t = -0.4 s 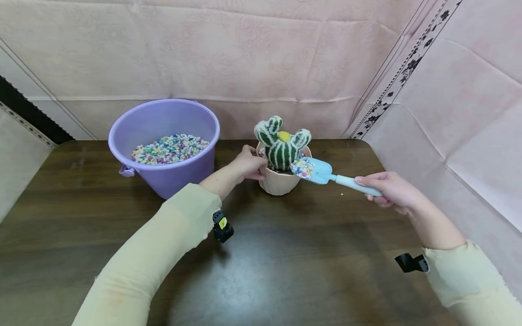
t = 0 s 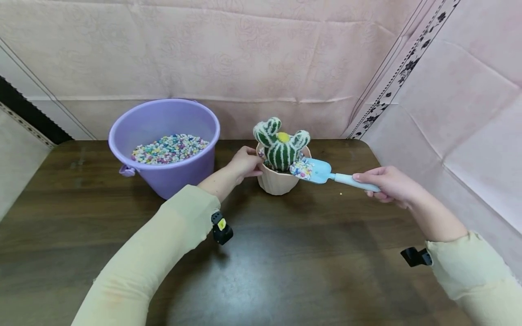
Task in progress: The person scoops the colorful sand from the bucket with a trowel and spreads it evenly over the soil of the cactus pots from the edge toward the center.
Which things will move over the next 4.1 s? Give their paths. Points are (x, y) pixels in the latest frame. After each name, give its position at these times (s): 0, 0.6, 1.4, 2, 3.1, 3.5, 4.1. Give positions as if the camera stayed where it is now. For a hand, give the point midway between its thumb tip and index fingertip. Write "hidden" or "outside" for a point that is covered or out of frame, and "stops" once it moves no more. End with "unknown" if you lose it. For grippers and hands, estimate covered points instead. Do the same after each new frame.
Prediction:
light blue trowel: (331, 177) (335, 168) (334, 163) (342, 155) (334, 161) (327, 159) (321, 151)
right hand: (352, 181) (355, 169) (353, 164) (359, 155) (355, 163) (347, 157) (333, 142)

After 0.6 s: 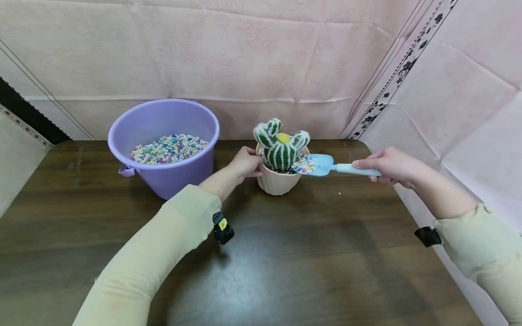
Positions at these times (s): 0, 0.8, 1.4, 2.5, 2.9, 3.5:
light blue trowel: (334, 168) (333, 163) (341, 154) (334, 160) (327, 159) (320, 151)
right hand: (354, 169) (353, 164) (358, 155) (354, 163) (346, 157) (333, 142)

